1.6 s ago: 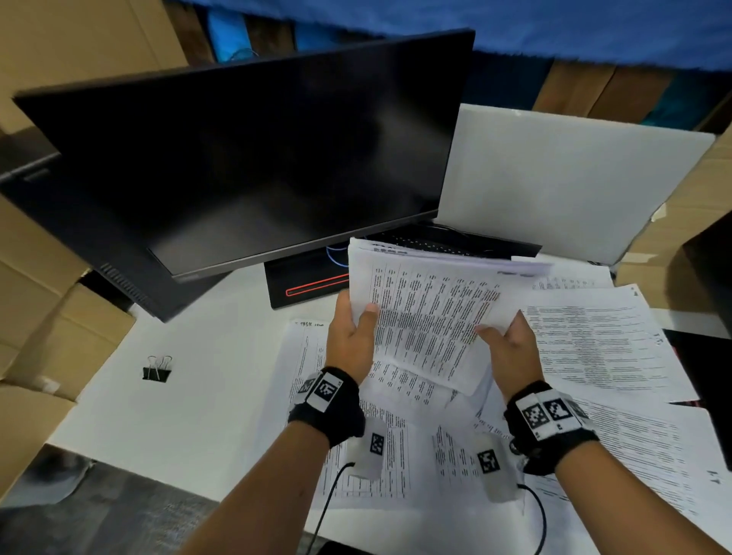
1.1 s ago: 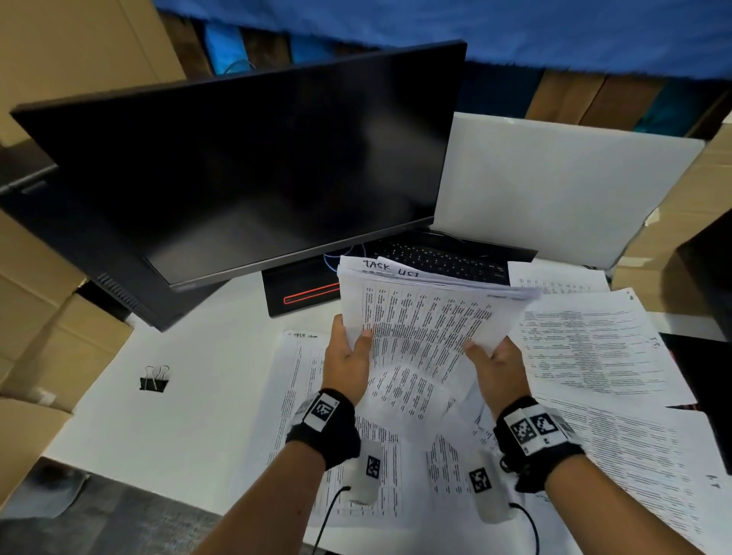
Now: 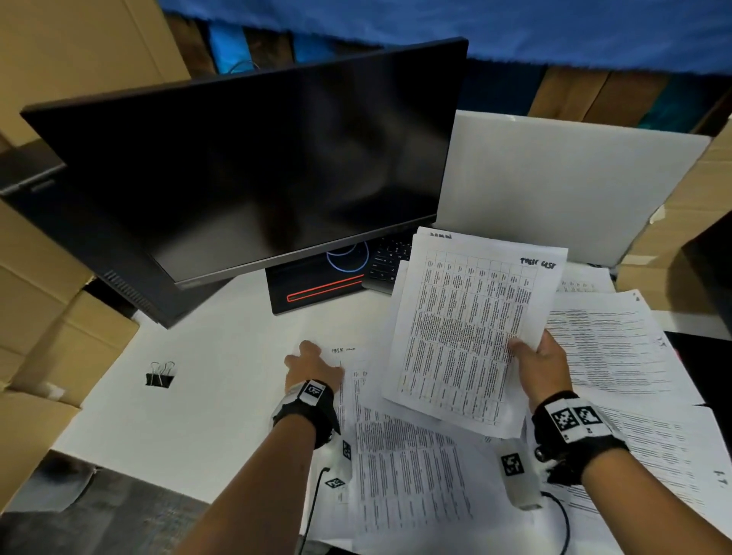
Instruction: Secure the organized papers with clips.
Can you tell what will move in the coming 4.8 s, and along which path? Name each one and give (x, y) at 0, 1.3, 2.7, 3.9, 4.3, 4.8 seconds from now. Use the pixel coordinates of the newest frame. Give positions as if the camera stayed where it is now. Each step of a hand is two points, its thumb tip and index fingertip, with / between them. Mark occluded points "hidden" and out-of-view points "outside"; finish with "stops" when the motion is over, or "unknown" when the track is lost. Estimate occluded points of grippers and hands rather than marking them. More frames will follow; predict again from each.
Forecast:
paper stack headed Task List: (467, 332) (462, 325) (474, 341) (458, 271) (438, 300) (447, 311)
paper stack headed Task List: (395, 452) (308, 353) (307, 398) stops
left hand: (339, 370)/(318, 355) (281, 350)/(278, 331) (424, 351)/(431, 352) (387, 304)/(391, 300) (372, 307)/(386, 284) (397, 308)/(392, 282)
right hand: (514, 340)/(512, 322) (377, 330)/(386, 325) (475, 418)/(476, 409) (508, 281)/(507, 275) (484, 290)/(480, 267) (491, 297)/(494, 278)

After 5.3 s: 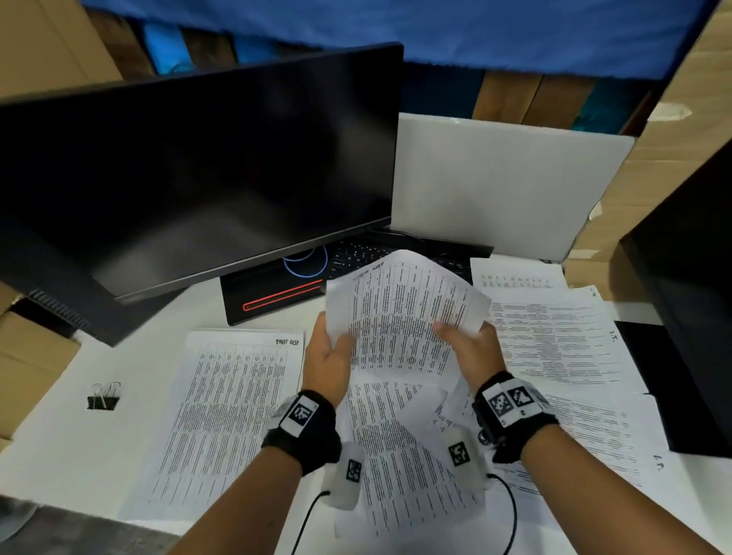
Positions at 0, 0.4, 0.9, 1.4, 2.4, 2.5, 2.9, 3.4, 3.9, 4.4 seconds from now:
paper stack headed Task List: (403, 320) (474, 314) (498, 368) (499, 361) (471, 373) (453, 386) (448, 339) (428, 289) (402, 328) (399, 289)
printed sheets marked I.T.: (395, 449) (395, 449) (395, 449) (395, 449) (398, 429) (381, 416) (376, 302) hidden hidden hidden
left hand: (351, 334)/(351, 306) (319, 367)/(324, 352) (328, 367)/(335, 354) (361, 384)/(358, 359) (352, 357)/(356, 353) (353, 340)/(353, 326) (320, 247)/(347, 236) (358, 254)/(348, 228) (335, 291)/(340, 275) (321, 268)/(316, 247)
right hand: (430, 319)/(439, 311) (507, 309)/(514, 297) (487, 385)/(480, 389) (484, 387)/(479, 393) (474, 373)/(475, 371) (476, 362)/(481, 354) (484, 317)/(495, 313) (469, 278)/(474, 259) (444, 300)/(446, 291) (443, 295)/(439, 284)

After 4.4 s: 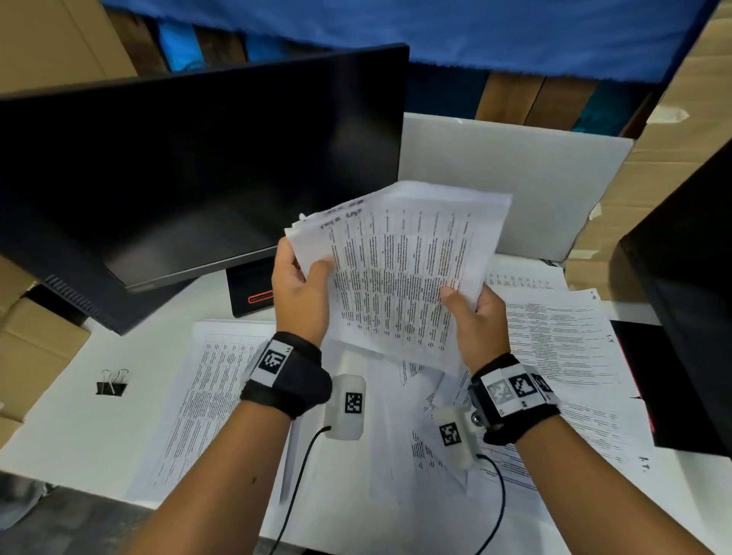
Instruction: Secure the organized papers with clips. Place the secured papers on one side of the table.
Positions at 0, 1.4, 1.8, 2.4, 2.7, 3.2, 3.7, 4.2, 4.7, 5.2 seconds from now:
paper stack headed Task List: (400, 277) (409, 320) (408, 325) (273, 365) (228, 400) (250, 402) (258, 380) stops
paper stack headed I.T.: (578, 435) (578, 435) (578, 435) (578, 435) (578, 435) (578, 435) (578, 435) (578, 435) (568, 464) (533, 379)
printed table sheet: (560, 338) (560, 338) (560, 338) (560, 338) (560, 338) (560, 338) (560, 338) (560, 338) (644, 356) (685, 342)
left hand: (326, 259)/(322, 238) (346, 328)/(352, 307) (347, 343)/(354, 322) (206, 370)/(201, 357) (168, 408)/(158, 389) (192, 419)/(183, 406) (383, 369)/(392, 373) (499, 413)/(492, 372) (497, 398)/(494, 384) (427, 348)/(427, 344)
right hand: (443, 287)/(440, 276) (450, 337)/(452, 328) (448, 346)/(451, 342) (318, 373)/(321, 359) (278, 401)/(283, 360) (292, 404)/(309, 365) (453, 387)/(470, 367) (470, 460)/(485, 410) (581, 380)/(599, 367) (617, 382)/(599, 369)

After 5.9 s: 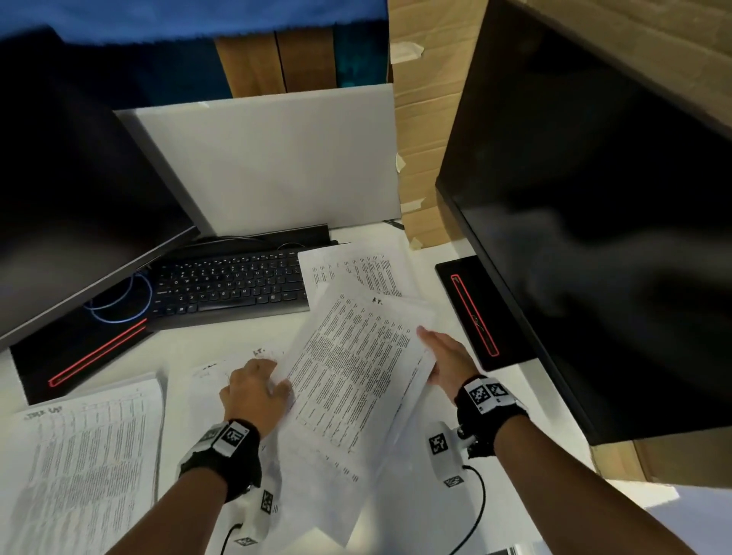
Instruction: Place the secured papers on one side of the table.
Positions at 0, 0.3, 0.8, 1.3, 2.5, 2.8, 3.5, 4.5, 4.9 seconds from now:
paper stack headed I.T.: (352, 372) (338, 378) (313, 320) (306, 314) (359, 387) (354, 378) (316, 342) (390, 374) (369, 389)
left hand: (284, 378)/(274, 363) (286, 379)/(250, 339) (266, 316)/(264, 294) (253, 312)/(247, 289) (322, 376)/(312, 360) (313, 367)/(309, 347) (263, 335)/(264, 343) (293, 417)/(281, 406) (211, 397)/(227, 380)
right hand: (415, 331)/(414, 335) (395, 352)/(390, 335) (381, 288)/(377, 264) (377, 293)/(374, 266) (403, 355)/(409, 350) (404, 350)/(410, 333) (373, 327)/(370, 307) (440, 362)/(443, 351) (416, 366)/(413, 363)

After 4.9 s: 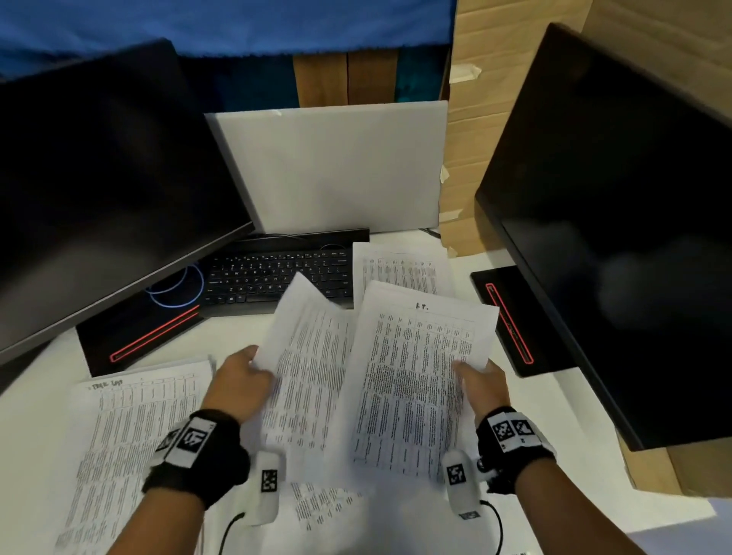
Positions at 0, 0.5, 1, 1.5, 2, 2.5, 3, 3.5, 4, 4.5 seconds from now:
paper stack headed I.T.: (412, 383) (363, 401) (358, 403) (390, 375) (372, 442) (340, 437) (345, 443) (320, 395) (304, 353) (300, 338)
printed sheets marked I.T.: (255, 389) (255, 389) (255, 389) (255, 389) (281, 437) hidden hidden hidden hidden hidden
left hand: (268, 378)/(282, 364) (323, 382)/(314, 370) (312, 398)/(311, 386) (242, 404)/(224, 375) (244, 402)/(247, 392) (289, 372)/(270, 366) (249, 375)/(254, 380) (232, 325)/(247, 332) (232, 330)/(232, 311) (240, 327)/(222, 309)
right hand: (456, 365)/(452, 364) (407, 366)/(403, 364) (399, 371)/(395, 355) (425, 338)/(424, 335) (399, 392)/(392, 387) (369, 390)/(374, 364) (384, 385)/(373, 378) (367, 347)/(379, 325) (358, 333)/(357, 322) (351, 336)/(359, 320)

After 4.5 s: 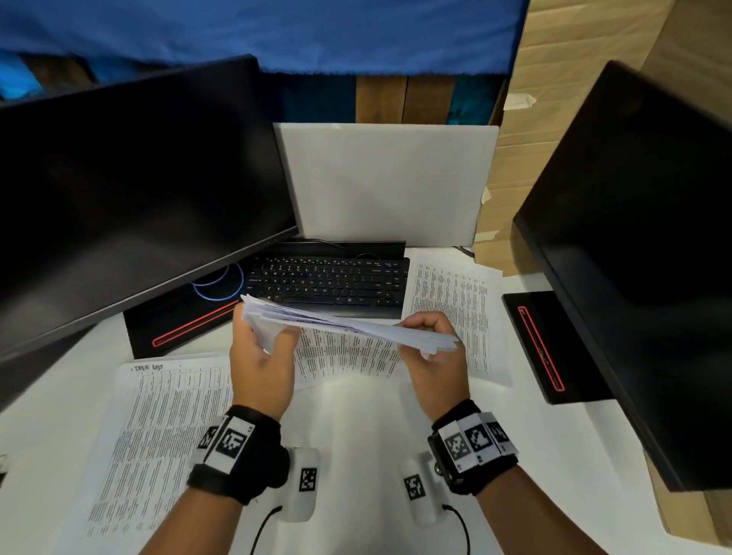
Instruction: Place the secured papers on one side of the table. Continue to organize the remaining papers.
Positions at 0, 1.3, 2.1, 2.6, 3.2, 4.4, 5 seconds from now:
paper stack headed I.T.: (347, 341) (323, 369) (307, 387) (338, 411) (364, 435) (375, 342) (366, 340)
single sheet headed Task List: (455, 307) (452, 324) (420, 409) (430, 397) hidden hidden hidden
left hand: (292, 325)/(277, 306) (269, 339)/(274, 321) (257, 360)/(261, 348) (292, 370)/(295, 362) (328, 409)/(317, 385) (316, 326)/(314, 305) (292, 295)/(304, 313)
right hand: (394, 344)/(404, 330) (426, 396)/(429, 364) (431, 440)/(420, 425) (408, 453)/(390, 415) (411, 398)/(438, 368) (419, 340)/(425, 318) (418, 334)/(412, 318)

